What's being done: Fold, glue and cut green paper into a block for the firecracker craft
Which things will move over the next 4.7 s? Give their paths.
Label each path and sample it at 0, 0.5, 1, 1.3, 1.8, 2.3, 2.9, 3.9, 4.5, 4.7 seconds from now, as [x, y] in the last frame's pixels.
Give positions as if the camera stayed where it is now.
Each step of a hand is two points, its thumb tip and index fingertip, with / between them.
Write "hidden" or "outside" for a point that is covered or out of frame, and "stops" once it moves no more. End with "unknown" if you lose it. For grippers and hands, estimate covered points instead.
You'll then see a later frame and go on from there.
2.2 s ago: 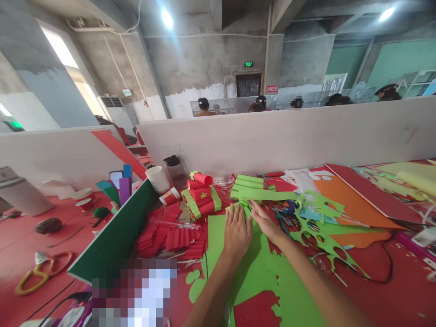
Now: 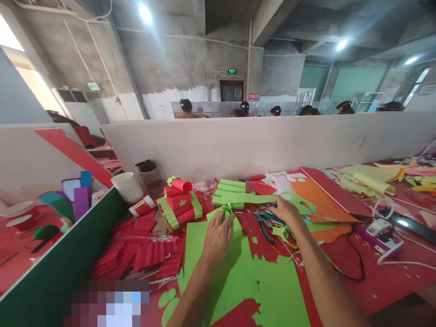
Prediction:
blue hot glue gun: hidden [266, 195] [281, 191] [283, 179] [298, 177] [270, 193] [268, 195] [254, 196] [233, 190] [232, 191]
long green paper strip: [255, 199] [246, 191] [251, 192] [252, 193] [249, 210] stops
left hand: [229, 225]/[234, 216] [230, 225]/[234, 217] [230, 225]/[234, 217] [230, 225]/[234, 216] [230, 225]/[234, 217] [231, 225]/[234, 217] [230, 225]/[234, 217] [230, 225]/[233, 214] [230, 224]/[228, 208] [229, 225]/[230, 208]
right hand: [272, 207]/[275, 204] [264, 198]/[267, 194] [272, 192]/[284, 186] [278, 190]/[282, 182] [293, 184]/[295, 185] [264, 201]/[264, 199] [262, 203]/[267, 202] [244, 205]/[246, 205] [226, 204]/[231, 204] [233, 207]/[234, 204]

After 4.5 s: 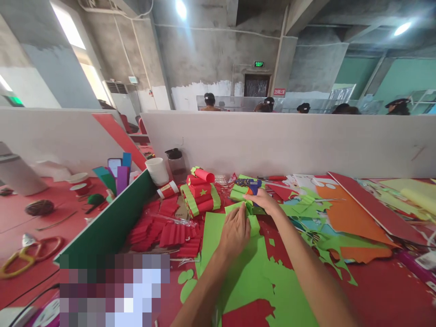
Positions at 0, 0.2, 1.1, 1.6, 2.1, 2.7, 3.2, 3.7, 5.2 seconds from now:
left hand: [248, 220]/[247, 204] [247, 221]/[249, 204] [248, 222]/[251, 205] [247, 222]/[247, 201] [246, 221]/[249, 205] [245, 221]/[247, 214] [245, 222]/[248, 202] [244, 221]/[248, 214] [244, 221]/[248, 210]
right hand: [245, 200]/[249, 200] [251, 204]/[253, 201] [255, 197]/[257, 197] [249, 203]/[250, 199] [250, 201]/[252, 199] [247, 203]/[249, 200] [247, 204]/[249, 200] [254, 197]/[260, 196] [255, 192]/[264, 198]

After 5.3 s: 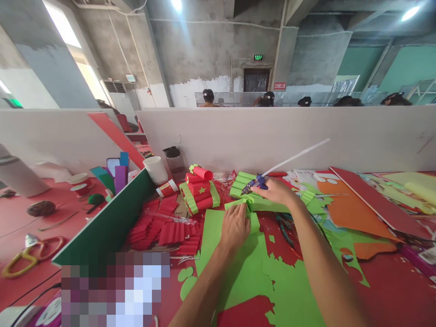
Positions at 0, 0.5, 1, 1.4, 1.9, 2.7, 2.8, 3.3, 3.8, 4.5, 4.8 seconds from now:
blue hot glue gun: [257, 183] [254, 187] [255, 188] [257, 184] [256, 187] [252, 188] [251, 188] [250, 189] [253, 186] stops

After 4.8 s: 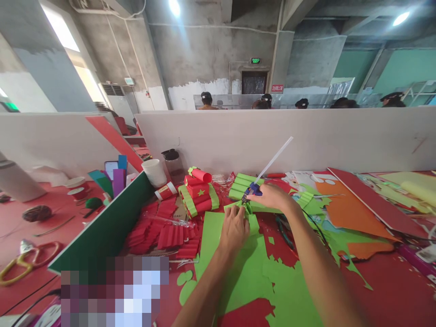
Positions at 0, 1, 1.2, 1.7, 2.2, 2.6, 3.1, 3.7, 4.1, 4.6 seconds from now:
blue hot glue gun: [253, 190] [257, 187] [259, 187] [255, 183] [254, 184] [260, 187] [253, 191] [255, 194] [254, 193] [256, 199]
left hand: [243, 219]/[247, 216] [243, 219]/[248, 214] [245, 216]/[247, 214] [247, 215]/[247, 215] [253, 218]/[247, 216] [252, 218]/[248, 215] [253, 218]/[247, 216] [253, 218]/[247, 215] [253, 218]/[247, 215] [243, 217]/[247, 214]
right hand: [248, 197]/[261, 202] [252, 194]/[264, 198] [253, 194]/[265, 198] [249, 184]/[250, 189] [249, 187]/[250, 192] [254, 193]/[265, 199] [248, 197]/[260, 198] [251, 201]/[263, 202] [250, 199]/[262, 197] [252, 208]/[265, 206]

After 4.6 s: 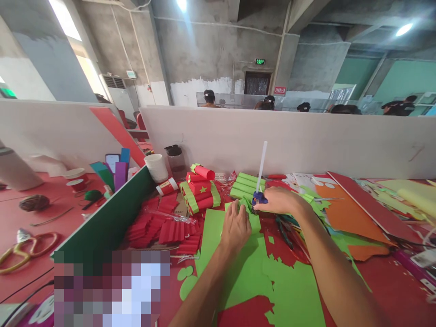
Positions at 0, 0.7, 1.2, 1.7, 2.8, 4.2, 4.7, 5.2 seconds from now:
blue hot glue gun: [258, 198] [268, 196] [258, 195] [266, 192] hidden [260, 196] stops
green rolled paper block: [249, 214] [248, 214] [249, 214] [247, 214] [247, 214] [242, 216] [239, 214] [240, 220]
left hand: [245, 215]/[248, 213] [243, 215]/[247, 214] [243, 216]/[248, 213] [242, 216]/[248, 213] [251, 215]/[248, 214] [240, 214]/[244, 211] [226, 204]/[224, 199] [230, 205]/[231, 208]
right hand: [255, 207]/[267, 206] [264, 202]/[275, 211] [254, 202]/[267, 203] [261, 198]/[273, 204] unknown

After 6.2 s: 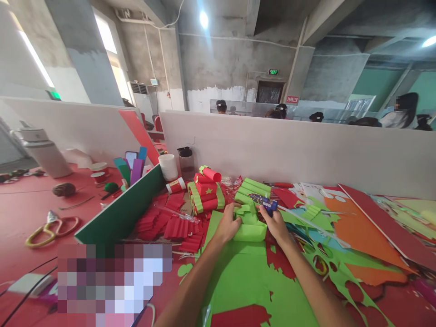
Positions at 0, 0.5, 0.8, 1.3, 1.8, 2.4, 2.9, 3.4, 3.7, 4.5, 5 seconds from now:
blue hot glue gun: [267, 204] [268, 217] [257, 220] [257, 220] [256, 224] [254, 221] [257, 221] [278, 213] [271, 217] [261, 223] [260, 225]
right hand: [260, 206]/[258, 209] [263, 221]/[264, 221] [254, 224]/[260, 224] [257, 223]/[264, 225] [261, 225]/[260, 225] [257, 222]/[261, 225] [260, 223]/[262, 226] [270, 215]/[274, 218] [265, 220]/[269, 222] [259, 224]/[265, 225] [268, 225]/[267, 228]

